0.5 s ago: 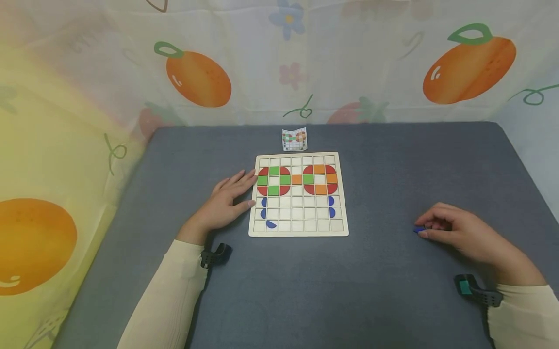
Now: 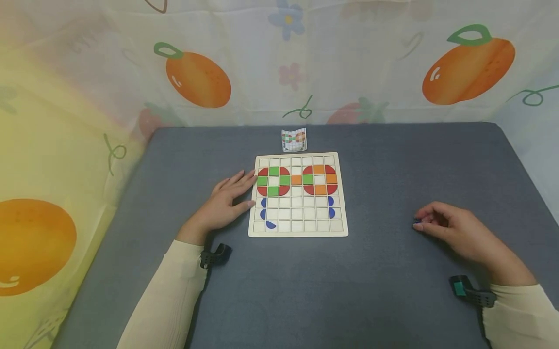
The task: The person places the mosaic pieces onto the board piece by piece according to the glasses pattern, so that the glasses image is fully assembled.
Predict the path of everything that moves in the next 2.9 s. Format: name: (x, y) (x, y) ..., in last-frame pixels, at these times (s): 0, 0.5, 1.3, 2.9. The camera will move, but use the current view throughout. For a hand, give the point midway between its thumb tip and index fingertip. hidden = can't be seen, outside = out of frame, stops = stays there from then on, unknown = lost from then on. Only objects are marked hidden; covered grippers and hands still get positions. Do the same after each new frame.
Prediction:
blue semicircle mosaic piece: (418, 221) (402, 220) (363, 217) (322, 224)
right hand: (409, 222) (396, 221) (360, 220) (315, 227)

